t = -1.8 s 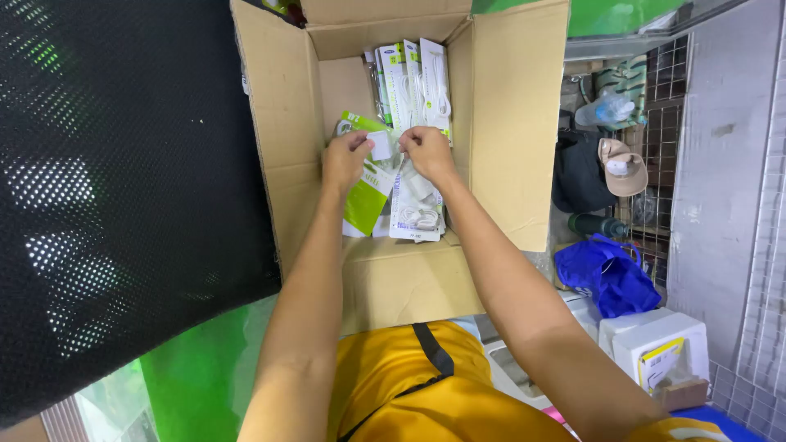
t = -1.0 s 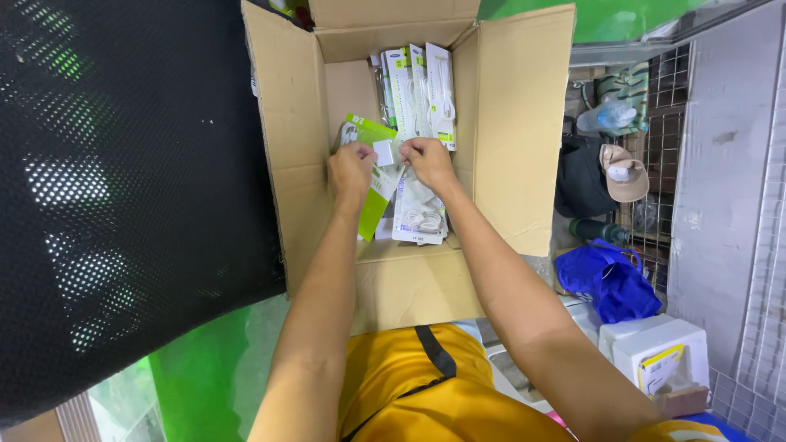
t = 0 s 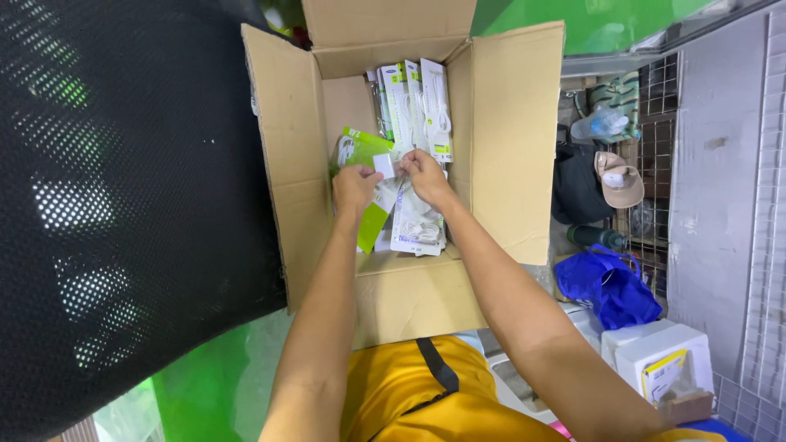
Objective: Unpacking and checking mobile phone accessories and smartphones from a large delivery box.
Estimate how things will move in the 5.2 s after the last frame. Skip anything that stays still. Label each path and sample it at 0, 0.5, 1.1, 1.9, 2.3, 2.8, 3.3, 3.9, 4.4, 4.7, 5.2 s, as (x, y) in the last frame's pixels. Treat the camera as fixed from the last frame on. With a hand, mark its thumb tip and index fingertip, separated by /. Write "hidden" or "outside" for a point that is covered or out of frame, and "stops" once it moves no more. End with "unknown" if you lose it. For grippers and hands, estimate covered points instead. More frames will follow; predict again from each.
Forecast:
green blister pack with white charger and cable: (377, 206) (375, 204) (378, 201) (366, 190) (373, 194) (373, 185) (389, 188) (393, 196) (398, 210) stops
left hand: (381, 176)/(372, 173) (380, 170)/(372, 170) (381, 171)/(371, 167) (387, 218)/(353, 188) (392, 218)/(351, 176) (395, 200)/(349, 156) (382, 194)/(373, 152) (371, 199)/(354, 169) (373, 213)/(377, 164) (379, 213)/(383, 172) (385, 213)/(394, 178)
right hand: (404, 160)/(402, 164) (402, 156)/(401, 160) (399, 162)/(400, 159) (393, 169)/(389, 170) (398, 167)/(393, 167) (391, 162)/(387, 165) (415, 181)/(414, 174) (429, 218)/(422, 210) (431, 224)/(423, 219) stops

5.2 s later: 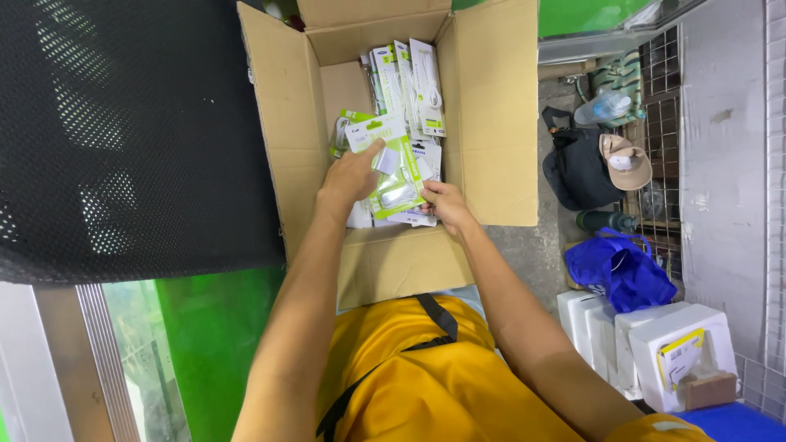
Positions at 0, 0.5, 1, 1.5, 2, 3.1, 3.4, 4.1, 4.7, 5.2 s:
green blister pack with white charger and cable: (387, 166) (395, 126) (354, 96) (340, 71) (331, 68) (340, 58) stops
green blister pack with cable only: (343, 130) (343, 130) (343, 130) (343, 130) (349, 126) (371, 148) (375, 152) (371, 110) stops
left hand: (373, 175)/(380, 140) (376, 163)/(372, 154) (341, 145)/(346, 141) (364, 160)/(365, 164) (362, 160)/(365, 164) (360, 170)/(356, 178) (361, 151)/(360, 148) (337, 138)/(326, 133) (346, 122)/(345, 121) (345, 109)/(346, 119)
right hand: (421, 191)/(414, 189) (427, 164)/(419, 160) (395, 139)/(390, 134) (384, 119)/(379, 114) (376, 110)/(385, 103) (410, 167)/(412, 161) (385, 130)/(368, 115) (397, 103)/(395, 104) (383, 92)/(393, 105) (382, 100)/(391, 106)

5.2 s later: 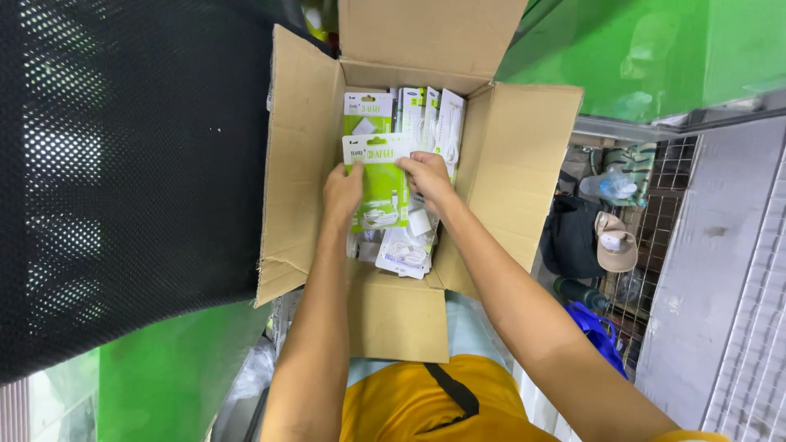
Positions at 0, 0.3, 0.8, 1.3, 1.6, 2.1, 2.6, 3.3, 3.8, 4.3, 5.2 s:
green blister pack with cable only: (378, 183) (378, 164) (370, 143) (374, 137) (363, 132) (363, 127) (365, 128) (369, 124) (367, 131) stops
left hand: (358, 161)/(357, 168) (352, 154)/(350, 156) (351, 188)/(356, 183) (356, 184)/(359, 178) (354, 179)/(358, 179) (351, 165)/(355, 164) (354, 165)/(361, 162) (368, 162)/(366, 156) (404, 154)/(395, 143) (404, 168)/(389, 141) (385, 219)/(381, 219)
right hand: (398, 162)/(405, 171) (400, 147)/(408, 151) (396, 147)/(397, 158) (386, 150)/(392, 163) (385, 147)/(389, 142) (373, 157)/(383, 152) (364, 159)/(367, 171) (388, 155)/(391, 147) (397, 140)/(392, 125) (406, 140)/(401, 125) (418, 199)/(420, 195)

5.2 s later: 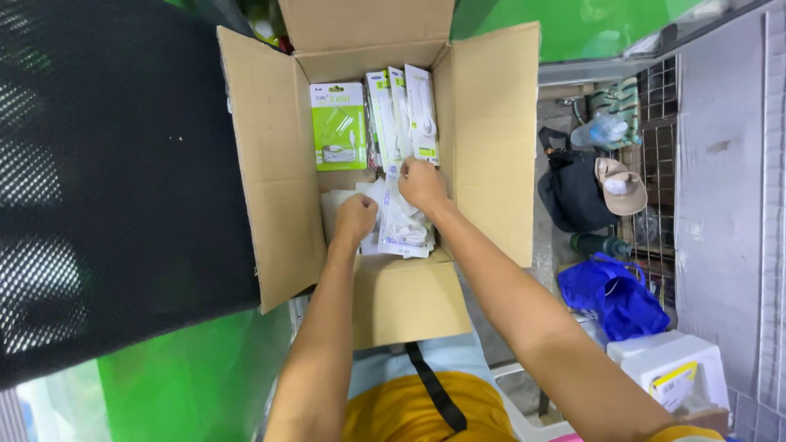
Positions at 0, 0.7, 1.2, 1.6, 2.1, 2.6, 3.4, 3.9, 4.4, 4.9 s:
white Samsung charger blister pack: (407, 215) (403, 222) (376, 224) (367, 206) (350, 156) (342, 113) (328, 97) (324, 96) (328, 98) (331, 85)
left hand: (373, 203)/(370, 205) (383, 231)/(379, 230) (357, 230)/(353, 230) (345, 218)/(345, 219) (330, 180)/(332, 181) (324, 161)/(329, 160) (332, 150)/(333, 146) (328, 151)/(334, 156) (334, 155)/(341, 159) (347, 134)/(348, 141)
right hand: (402, 174)/(403, 169) (404, 218)/(406, 198) (377, 219)/(386, 198) (391, 187)/(392, 180) (389, 183)/(388, 182) (375, 148)/(374, 144) (351, 146)/(356, 131) (339, 129)/(343, 111) (341, 126)/(343, 114) (367, 118)/(368, 101)

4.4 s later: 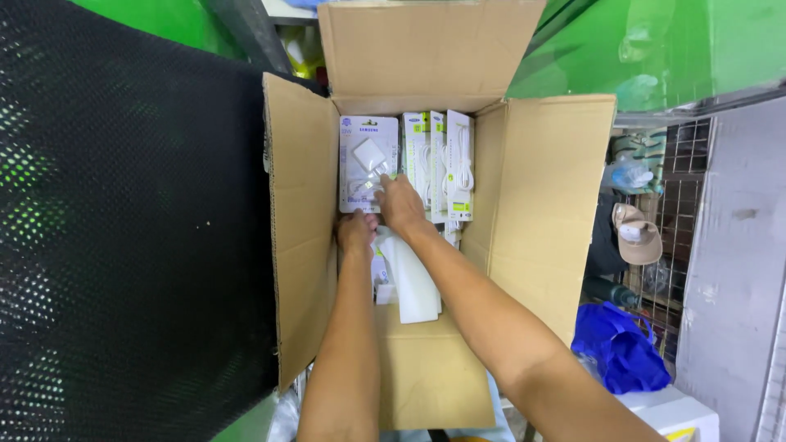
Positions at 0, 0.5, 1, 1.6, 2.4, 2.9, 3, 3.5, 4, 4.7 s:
white Samsung charger blister pack: (368, 165) (373, 162) (391, 162) stops
white cable pack with green label: (459, 165) (459, 165) (456, 157) (452, 165) (376, 170) (360, 170) stops
white cable pack with green label: (437, 165) (437, 165) (437, 165) (437, 165) (437, 165) (437, 165) (437, 165) (437, 165) (436, 162) (437, 207)
left hand: (361, 208)/(367, 213) (384, 205)/(385, 210) (460, 220)/(454, 221) (448, 218)/(443, 219) (357, 227)/(360, 227) (350, 223)/(354, 226) (352, 225)/(356, 228) (371, 231)/(366, 234) (440, 202)/(434, 202) (435, 254)/(425, 251)
right hand: (378, 194)/(381, 179) (412, 195)/(414, 176) (465, 213)/(468, 202) (473, 219)/(478, 207) (403, 221)/(401, 219) (386, 220)/(385, 203) (385, 219)/(383, 203) (406, 223)/(406, 216) (454, 222)/(450, 218) (469, 228)/(465, 207)

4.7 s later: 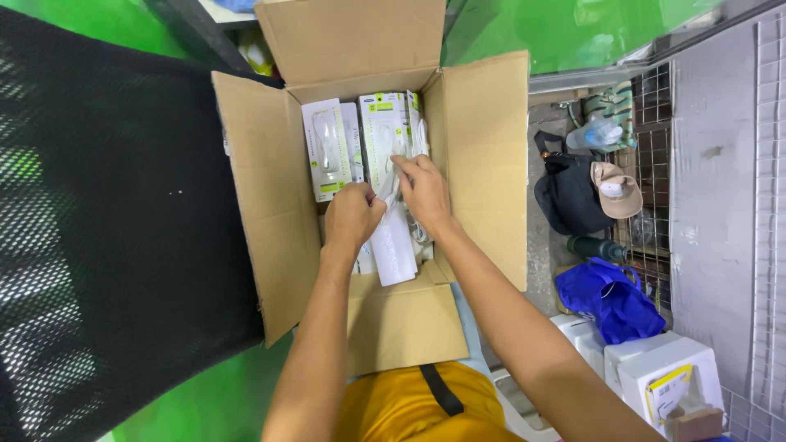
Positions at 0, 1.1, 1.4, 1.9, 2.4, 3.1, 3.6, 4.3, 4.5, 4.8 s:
white cable pack with green label: (391, 172) (377, 176) (380, 170) (375, 183) (364, 177) (340, 174) (316, 153) stops
left hand: (377, 201)/(370, 201) (351, 228)/(343, 217) (360, 235)/(352, 226) (344, 230)/(341, 238) (341, 230)/(338, 232) (329, 225)/(339, 226) (321, 202)/(330, 204) (321, 195)/(318, 192) (318, 194)/(315, 191) (319, 192)/(330, 194)
right hand: (402, 175)/(395, 157) (398, 195)/(398, 188) (398, 197)/(393, 193) (393, 205)/(390, 202) (382, 199)/(380, 197) (365, 193)/(364, 184) (345, 197)/(346, 190) (339, 184)/(343, 176) (332, 187)/(339, 180) (331, 186)/(339, 180)

